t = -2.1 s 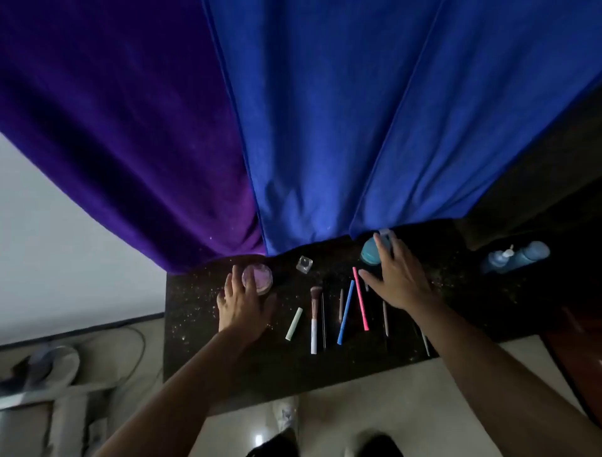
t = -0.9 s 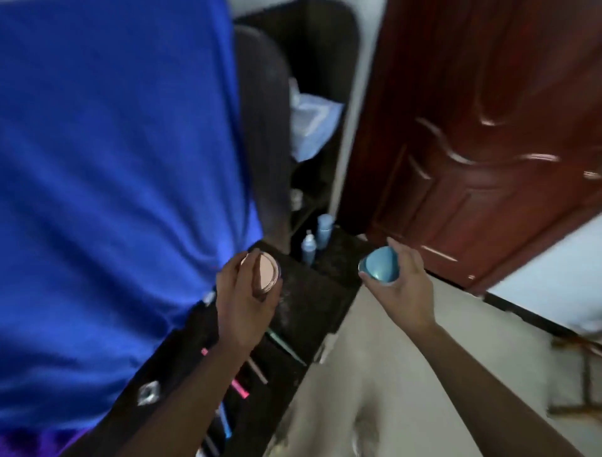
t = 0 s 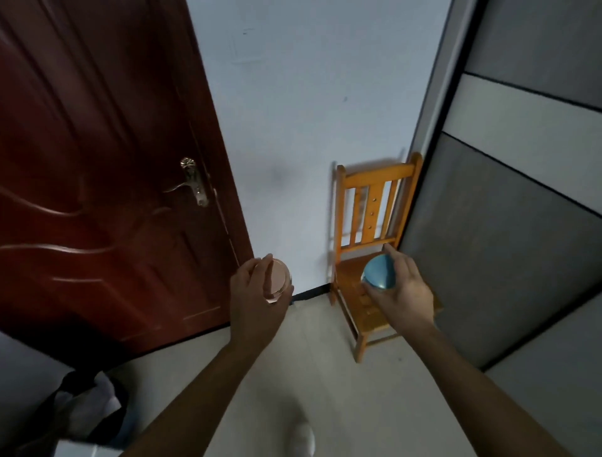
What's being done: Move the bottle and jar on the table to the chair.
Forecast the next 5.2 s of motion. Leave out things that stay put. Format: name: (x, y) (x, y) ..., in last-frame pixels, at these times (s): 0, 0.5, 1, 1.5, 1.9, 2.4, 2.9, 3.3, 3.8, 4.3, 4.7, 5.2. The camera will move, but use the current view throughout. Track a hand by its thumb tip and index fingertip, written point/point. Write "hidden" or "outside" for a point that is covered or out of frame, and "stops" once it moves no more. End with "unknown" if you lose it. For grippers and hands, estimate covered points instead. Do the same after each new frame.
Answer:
round pink compact: (274, 279) (342, 182) (367, 184) (357, 245) (348, 269) stops
teal egg-shaped jar: (379, 272) (403, 185) (410, 181) (386, 237) (368, 265) (361, 262) stops
left hand: (290, 286)/(270, 256) (352, 191)/(340, 169) (377, 188)/(363, 175) (365, 252)/(355, 236) (353, 277)/(347, 261) (350, 269)/(345, 254) (327, 192)/(312, 176) (235, 256)/(177, 240) outside outside outside outside
right hand: (363, 284)/(388, 249) (390, 192)/(411, 169) (401, 190)/(410, 170) (380, 245)/(385, 228) (364, 273)/(367, 255) (369, 270)/(366, 247) (354, 174)/(347, 157) (265, 168)/(249, 131) (20, 411)/outside outside outside outside

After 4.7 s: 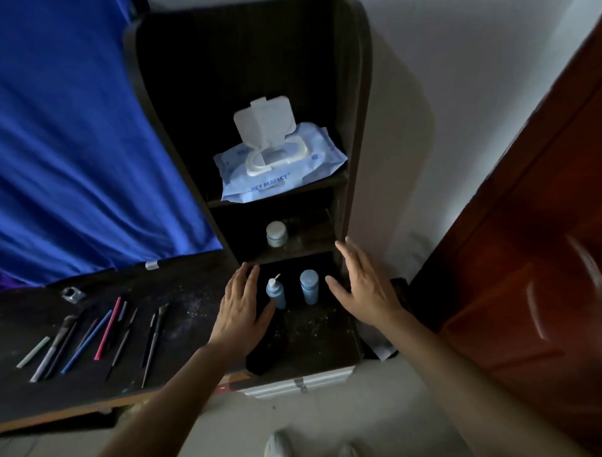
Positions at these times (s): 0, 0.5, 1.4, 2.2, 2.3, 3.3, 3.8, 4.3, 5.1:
blue pump bottle: (276, 293) (275, 291) (325, 219) hidden hidden hidden hidden hidden outside
blue capped bottle: (309, 286) (311, 284) (452, 233) hidden hidden hidden hidden hidden hidden
left hand: (274, 300)/(255, 265) (282, 300)/(259, 277) (340, 229)/(318, 189) unknown
right hand: (328, 277)/(340, 240) (304, 299)/(320, 270) (424, 242)/(468, 206) unknown

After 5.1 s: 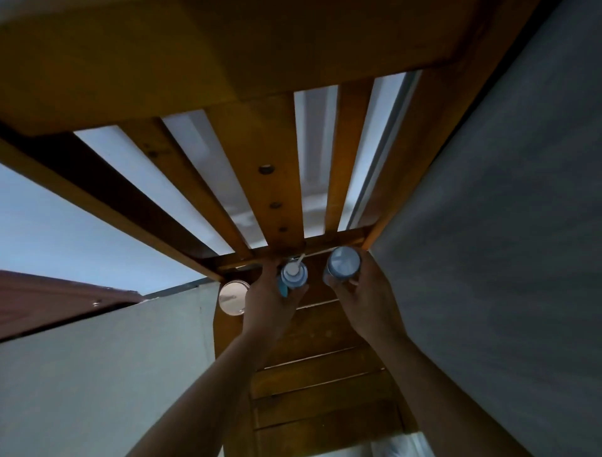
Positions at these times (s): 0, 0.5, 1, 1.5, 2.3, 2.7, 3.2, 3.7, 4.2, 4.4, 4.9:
left hand: (308, 285)/(284, 257) (277, 283)/(257, 248) unknown
right hand: (326, 278)/(343, 250) (340, 278)/(369, 228) unknown

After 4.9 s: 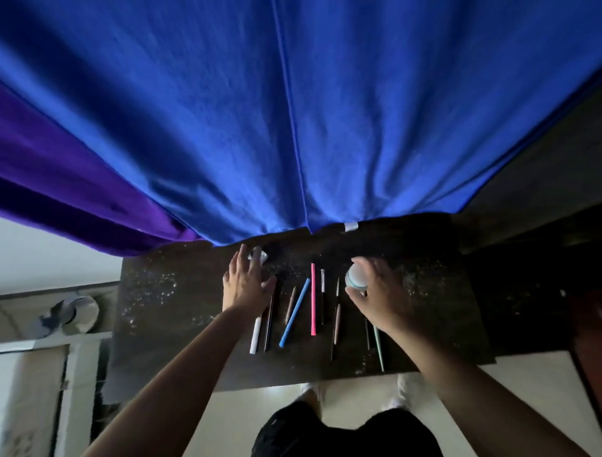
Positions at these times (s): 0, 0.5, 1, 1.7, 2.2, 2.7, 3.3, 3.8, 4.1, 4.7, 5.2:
small white jar: (358, 277) (389, 283) outside hidden hidden hidden outside outside outside stops
small square glass bottle: (259, 255) (295, 256) outside hidden hidden hidden outside outside stops
left hand: (273, 278)/(256, 247) (296, 260)/(296, 249) outside unknown
right hand: (349, 291)/(354, 263) (371, 292)/(391, 265) outside unknown

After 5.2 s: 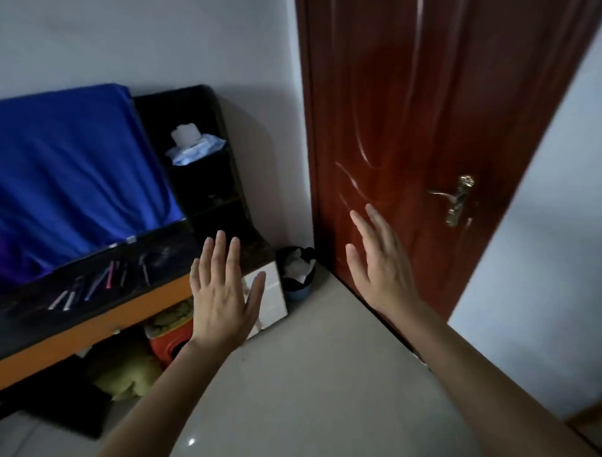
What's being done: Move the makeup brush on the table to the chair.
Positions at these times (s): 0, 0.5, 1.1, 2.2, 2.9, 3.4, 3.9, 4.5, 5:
powder brush and black pencil: (73, 295) (73, 295) (73, 295) (84, 285) (78, 274) (80, 211) (147, 209) (373, 351) outside
pink and blue makeup brushes: (103, 280) (103, 280) (103, 280) (106, 275) (109, 267) (116, 214) (175, 241) outside outside
left hand: (260, 274)/(233, 241) (72, 294)/(40, 280) (46, 250)/(24, 246) (85, 289)/(81, 290) (73, 281)/(73, 280) (83, 222)/(76, 217) (153, 220)/(147, 212) (364, 365)/(361, 351) outside
right hand: (352, 244)/(356, 211) (141, 257)/(140, 233) (96, 228)/(98, 221) (97, 278)/(117, 274) (107, 269)/(111, 270) (117, 218)/(119, 218) (175, 243)/(179, 245) outside outside

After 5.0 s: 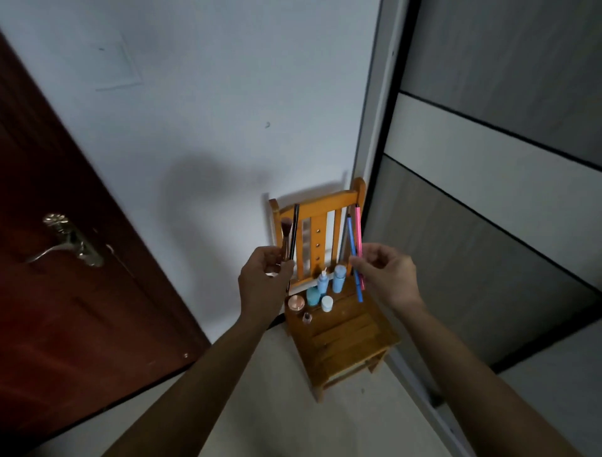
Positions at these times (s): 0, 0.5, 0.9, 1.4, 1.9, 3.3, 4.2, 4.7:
powder brush and black pencil: (289, 250) (336, 215) (326, 245) (322, 309) (321, 317) hidden hidden hidden
pink and blue makeup brushes: (357, 254) (384, 212) (362, 235) (347, 305) (340, 308) hidden hidden hidden
left hand: (292, 261)/(284, 252) (341, 223)/(335, 217) (329, 254)/(324, 249) (324, 315)/(322, 311) (326, 322)/(316, 320) unknown
right hand: (353, 259)/(357, 251) (384, 212)/(382, 209) (359, 237)/(359, 233) (343, 306)/(346, 301) (341, 308)/(343, 304) unknown

